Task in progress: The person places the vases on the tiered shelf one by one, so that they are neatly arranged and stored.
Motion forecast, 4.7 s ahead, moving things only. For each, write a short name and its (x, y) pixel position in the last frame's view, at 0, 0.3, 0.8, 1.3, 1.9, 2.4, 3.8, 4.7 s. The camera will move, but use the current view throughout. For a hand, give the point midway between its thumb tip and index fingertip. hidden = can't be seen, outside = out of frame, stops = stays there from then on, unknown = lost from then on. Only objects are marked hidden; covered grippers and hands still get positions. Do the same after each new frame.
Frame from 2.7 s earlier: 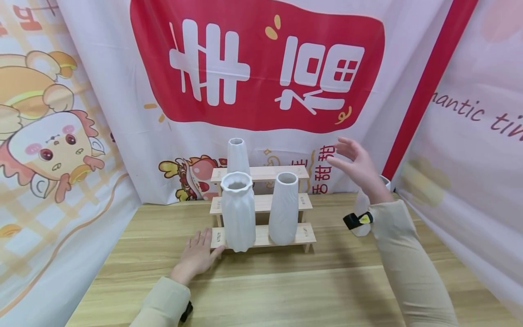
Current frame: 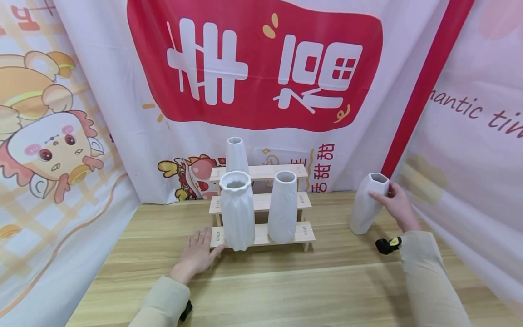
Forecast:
white faceted ceramic vase: (368, 203) (368, 203) (367, 203) (367, 192) (348, 176) (327, 169) (282, 163) hidden
right hand: (372, 185) (371, 185) (370, 184) (368, 172) (349, 155) (329, 148) (280, 149) unknown

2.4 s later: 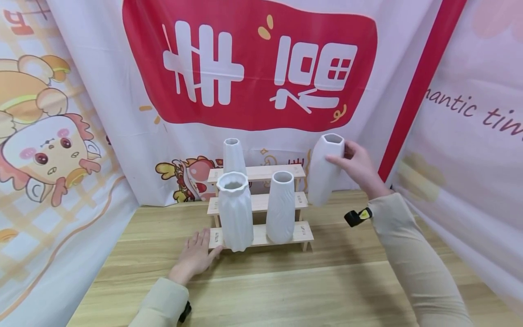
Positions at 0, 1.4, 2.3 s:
white faceted ceramic vase: (324, 169) (279, 164) hidden
right hand: (325, 148) (276, 149) unknown

